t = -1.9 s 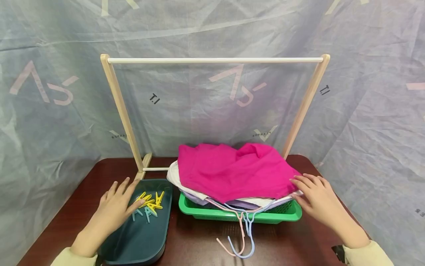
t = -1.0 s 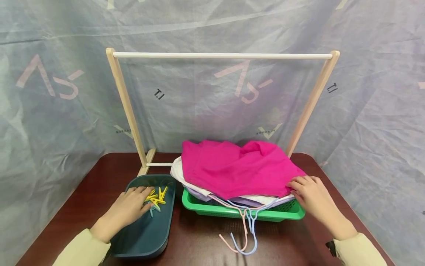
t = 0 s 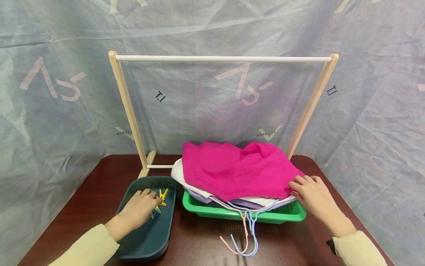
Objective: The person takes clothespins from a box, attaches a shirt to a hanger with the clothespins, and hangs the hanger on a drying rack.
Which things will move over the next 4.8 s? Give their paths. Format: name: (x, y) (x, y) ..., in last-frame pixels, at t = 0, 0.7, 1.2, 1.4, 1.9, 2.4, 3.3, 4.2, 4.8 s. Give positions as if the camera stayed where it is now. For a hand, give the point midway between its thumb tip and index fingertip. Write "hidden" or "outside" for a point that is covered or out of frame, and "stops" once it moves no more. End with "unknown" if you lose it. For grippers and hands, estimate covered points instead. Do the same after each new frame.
magenta T-shirt: (240, 170) (240, 168) (240, 165) (240, 163) (238, 160) stops
light blue hanger: (254, 211) (256, 202) (259, 188) (259, 183) (258, 170) (258, 168) (258, 164) (257, 156) (257, 153)
teal clothespin: (155, 211) hidden hidden hidden hidden hidden hidden (165, 169) (179, 160)
left hand: (155, 208) (159, 208) (159, 209) (158, 210) (158, 212) (158, 212) (161, 200) (164, 170) (177, 162)
right hand: (291, 192) (294, 188) (295, 183) (296, 181) (297, 176) (297, 175) (297, 174) (296, 171) (295, 170)

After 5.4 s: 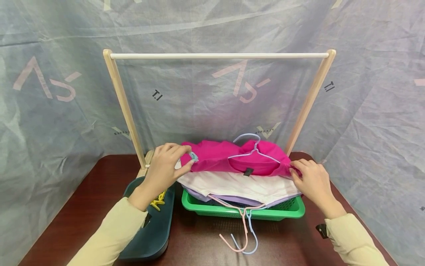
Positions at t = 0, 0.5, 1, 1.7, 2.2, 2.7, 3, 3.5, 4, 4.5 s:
light blue hanger: (256, 151) (255, 151) (255, 151) (254, 150) (254, 152) (254, 150) (254, 149) (253, 144) (253, 141) hidden
teal clothespin: (193, 157) (205, 158) (207, 156) (206, 160) (207, 161) (206, 157) stops
left hand: (193, 157) (204, 158) (206, 157) (205, 161) (205, 162) (200, 163) (190, 166) (171, 169) (158, 180) (162, 194)

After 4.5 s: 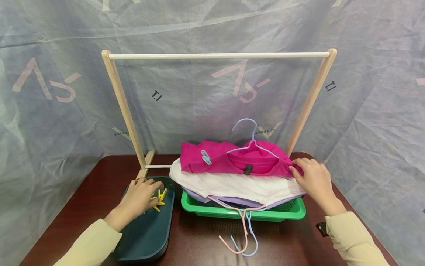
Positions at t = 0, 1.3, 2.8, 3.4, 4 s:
yellow clothespin: (157, 205) hidden hidden (153, 189) (159, 173)
left hand: (161, 196) (162, 207) (159, 202) (157, 190) (161, 173)

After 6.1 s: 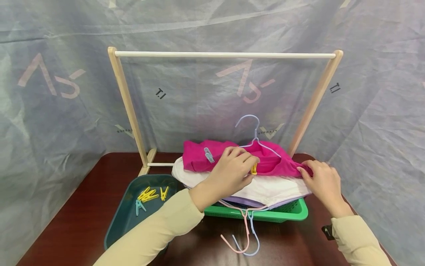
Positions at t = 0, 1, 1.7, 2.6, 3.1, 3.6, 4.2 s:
light blue hanger: (256, 139) (256, 143) stops
yellow clothespin: (254, 168) (289, 164) hidden hidden hidden (293, 163) (293, 163)
left hand: (255, 169) (291, 161) (298, 161) (297, 162) (296, 163) (289, 161) (283, 172)

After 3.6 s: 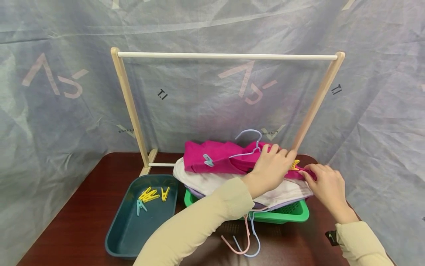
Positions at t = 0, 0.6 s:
left hand: (291, 162) (284, 173)

